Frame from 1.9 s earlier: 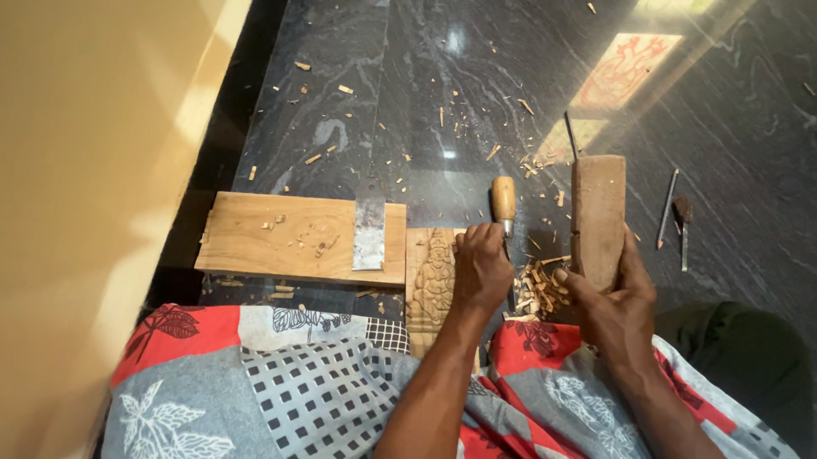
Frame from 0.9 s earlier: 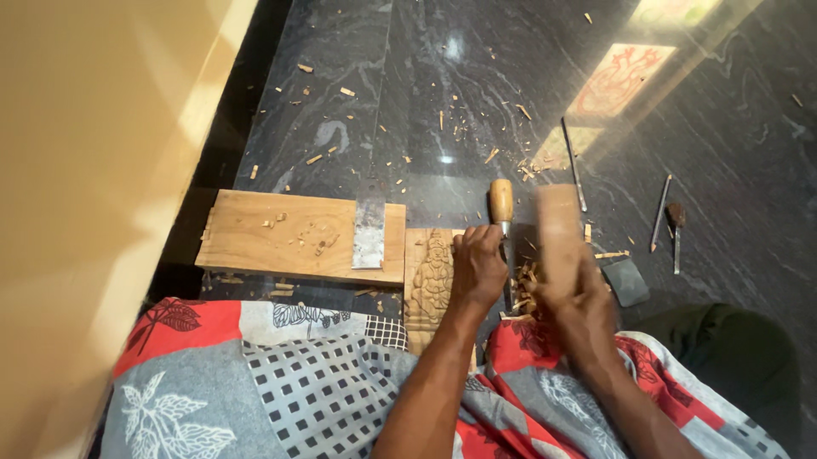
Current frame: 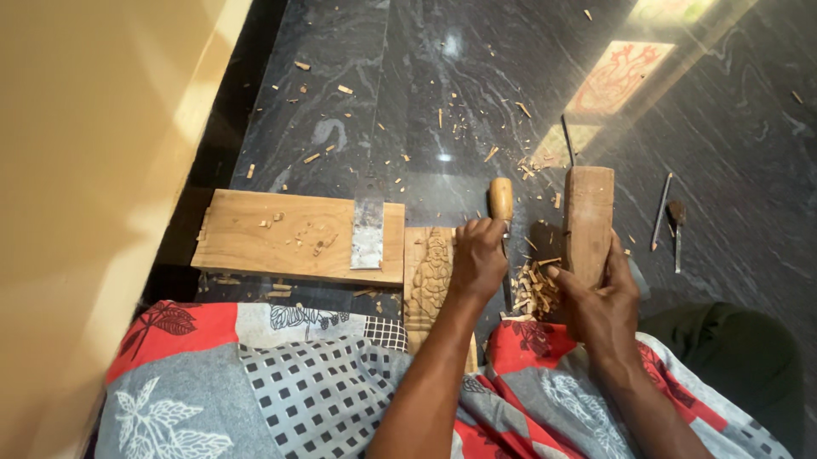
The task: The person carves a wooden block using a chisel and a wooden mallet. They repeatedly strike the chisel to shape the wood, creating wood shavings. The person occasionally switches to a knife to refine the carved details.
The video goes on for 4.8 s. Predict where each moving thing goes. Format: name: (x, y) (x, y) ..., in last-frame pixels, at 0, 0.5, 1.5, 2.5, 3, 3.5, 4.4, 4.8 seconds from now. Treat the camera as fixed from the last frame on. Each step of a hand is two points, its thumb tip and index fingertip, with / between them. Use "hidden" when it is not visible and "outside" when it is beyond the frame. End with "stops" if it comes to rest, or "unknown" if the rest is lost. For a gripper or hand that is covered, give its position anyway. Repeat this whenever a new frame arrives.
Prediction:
wooden block mallet: (587, 237) (546, 243) (560, 240) (581, 227) (544, 236) (534, 242) (567, 239) (567, 234)
left hand: (493, 239)/(502, 231) (490, 232)/(500, 227) (490, 237)/(499, 232) (493, 238)/(500, 226) (495, 234)/(500, 226) (494, 234)/(498, 229) (511, 224)/(515, 203) (424, 202)/(435, 192)
right hand: (555, 273)/(599, 224) (530, 288)/(564, 231) (533, 277)/(557, 235) (552, 260)/(594, 214) (531, 276)/(562, 221) (526, 275)/(549, 226) (543, 266)/(570, 226) (543, 267)/(568, 221)

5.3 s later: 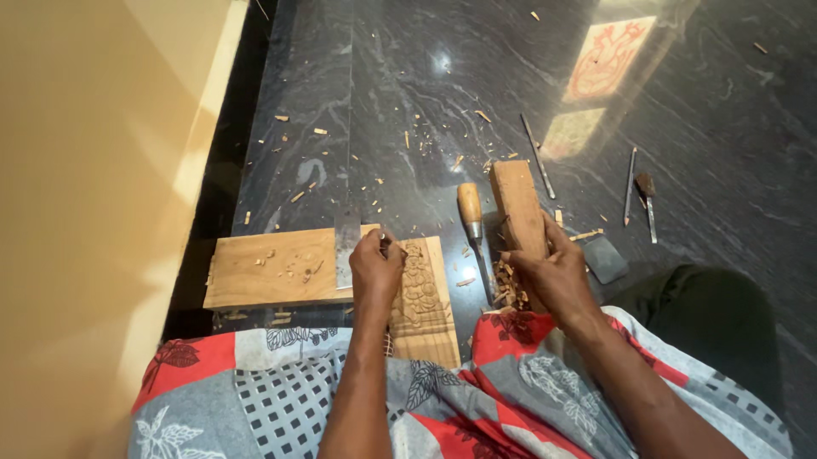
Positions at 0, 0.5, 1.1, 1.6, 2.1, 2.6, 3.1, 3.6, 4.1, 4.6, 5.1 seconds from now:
wooden block mallet: (523, 223) (523, 225) (523, 229) (503, 216) (450, 199) (419, 213) (420, 225) (422, 198) (420, 184) (416, 197) (426, 223)
small thin metal chisel: (388, 242) (432, 239) (396, 240) (399, 241) (409, 234) (406, 241) (403, 247) (391, 238) (400, 237) (404, 234) (407, 239)
left hand: (397, 242)/(394, 242) (430, 239)/(437, 233) (407, 239)/(411, 240) (407, 237)/(413, 239) (415, 236)/(411, 238) (413, 241)/(414, 239) (410, 242)/(410, 234) (405, 234)/(412, 236) (411, 235)/(416, 238) (413, 232)/(412, 234) (411, 241)/(413, 239)
right hand: (507, 256)/(524, 207) (507, 259)/(525, 210) (508, 261)/(530, 210) (499, 266)/(524, 203) (470, 255)/(478, 182) (454, 231)/(429, 190) (455, 236)/(416, 200) (459, 233)/(436, 181) (458, 230)/(444, 167) (453, 234)/(432, 181) (460, 235)/(435, 197)

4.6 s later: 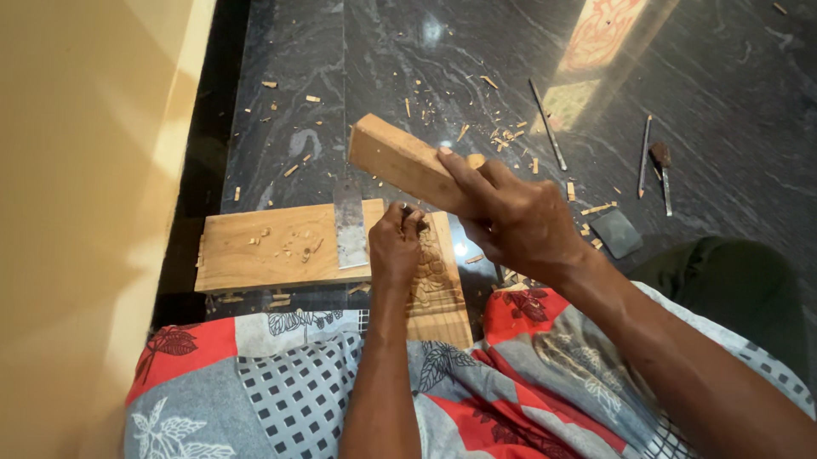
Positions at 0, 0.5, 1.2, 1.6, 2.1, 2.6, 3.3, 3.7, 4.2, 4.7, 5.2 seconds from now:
wooden block mallet: (426, 172) (434, 200) (497, 181) (466, 196) (507, 175) (585, 137) (485, 181) (480, 211) (616, 145) (591, 154) (591, 157)
small thin metal chisel: (407, 213) (410, 218) (399, 218) (421, 219) (446, 229) (408, 218) (423, 218) (426, 222) (499, 226) hidden hidden
left hand: (417, 211)/(416, 214) (414, 221)/(416, 219) (410, 216)/(415, 213) (423, 225)/(425, 221) (447, 226)/(453, 227) (419, 220)/(426, 219) (428, 225)/(433, 222) (430, 218)/(433, 214) (488, 245)/(502, 230) (486, 234)/(478, 211) (483, 225)/(469, 207)
right hand: (465, 212)/(446, 154) (470, 214)/(445, 173) (517, 235)/(529, 166) (497, 231)/(486, 178) (509, 223)/(532, 169) (547, 209)/(572, 180) (515, 236)/(528, 198) (518, 244)/(527, 214) (593, 211)/(613, 178) (577, 219)/(591, 194) (577, 226)/(594, 200)

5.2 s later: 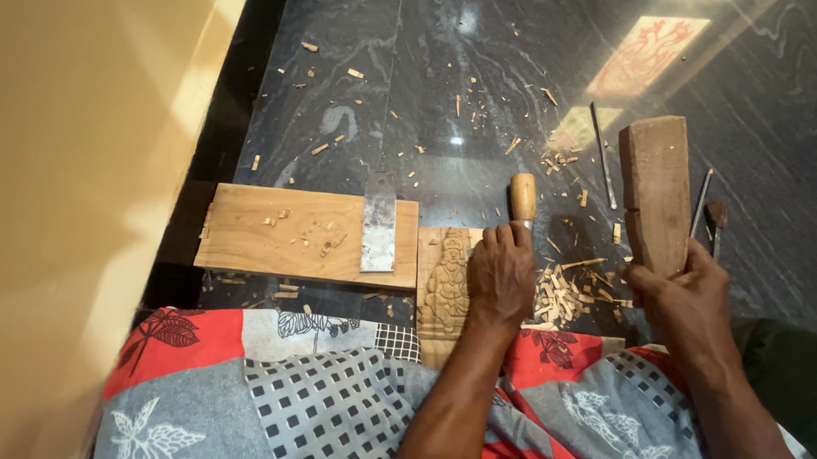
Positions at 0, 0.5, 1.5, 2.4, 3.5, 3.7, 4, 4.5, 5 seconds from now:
wooden block mallet: (657, 201) (576, 231) (601, 226) (563, 239) (579, 259) (576, 255) (579, 253) (584, 252) (575, 251)
small thin metal chisel: hidden hidden hidden hidden (371, 204) (380, 191) (397, 190) stops
left hand: (521, 250)/(510, 228) (516, 252)/(508, 224) (516, 252)/(511, 237) (516, 252)/(511, 239) (379, 196)/(384, 193) (385, 185)/(395, 184) (406, 188)/(407, 185) stops
right hand: (628, 272)/(649, 248) (575, 296)/(585, 265) (590, 283)/(597, 262) (562, 301)/(576, 276) (565, 287)/(564, 283) (565, 287)/(562, 283) (568, 291)/(562, 283) (574, 286)/(570, 280) (566, 285)/(583, 278)

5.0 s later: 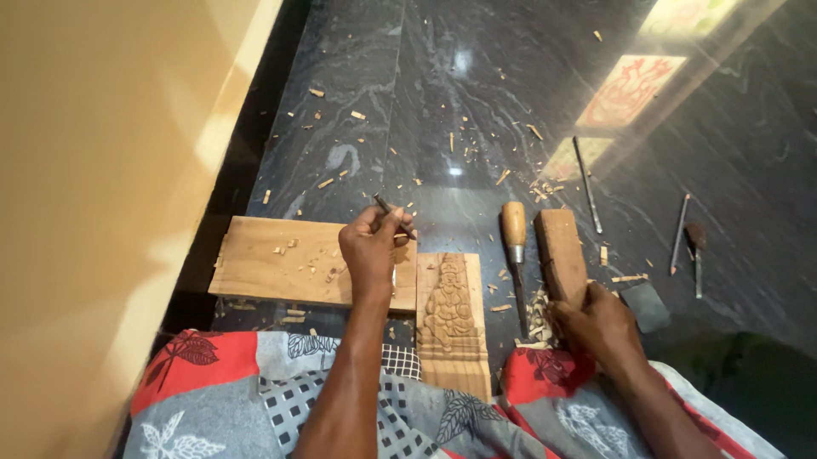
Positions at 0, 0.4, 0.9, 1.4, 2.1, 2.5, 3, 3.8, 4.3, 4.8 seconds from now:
small thin metal chisel: (394, 217) (448, 238) (512, 264) (490, 261) hidden hidden (525, 254) stops
large chisel with wooden handle: (516, 258) (516, 258) (516, 258) (516, 258) (508, 249) (518, 231) (557, 345) (485, 308) stops
left hand: (398, 211)/(403, 211) (538, 317)/(539, 298) (466, 281)/(434, 233) (490, 326)/(422, 249) (474, 318)/(410, 252) (508, 291)/(474, 232) (543, 316)/(532, 323) (490, 361)/(431, 278) (483, 368)/(432, 280) (475, 372)/(434, 282)
right hand: (556, 301)/(572, 294) (556, 275)/(532, 288) (524, 268)/(515, 262) (496, 273)/(494, 255) (498, 250)/(522, 236) (511, 243)/(530, 203) (563, 384)/(574, 329) (492, 341)/(495, 297) (486, 346)/(487, 303) (480, 351)/(484, 304)

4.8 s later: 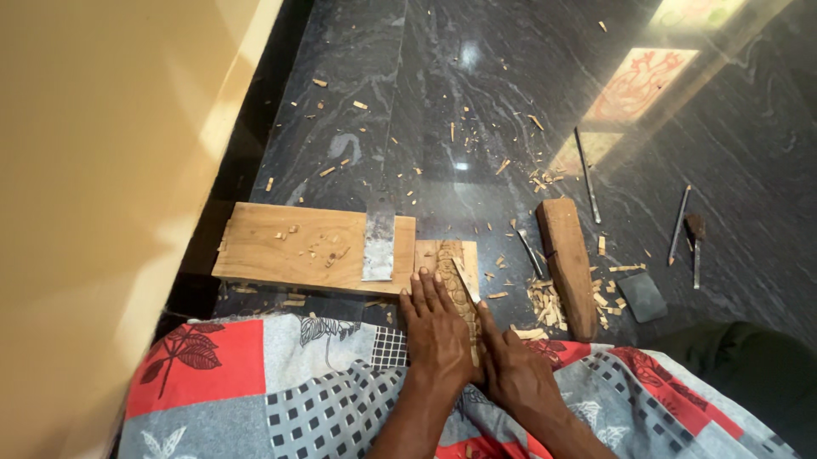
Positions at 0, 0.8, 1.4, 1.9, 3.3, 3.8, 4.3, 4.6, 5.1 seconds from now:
left hand: (475, 375)/(435, 280) (473, 359)/(433, 280) (471, 371)/(432, 277) (471, 342)/(436, 274) (472, 324)/(437, 276) (467, 320)/(436, 274) (469, 324)/(437, 276) (473, 332)/(437, 274) (475, 367)/(437, 274)
right hand: (481, 353)/(486, 304) (479, 349)/(482, 305) (492, 342)/(489, 298) (483, 343)/(483, 299) (478, 336)/(481, 293) (478, 335)/(479, 288) (479, 333)/(480, 290) (488, 319)/(482, 280) (493, 329)/(487, 288)

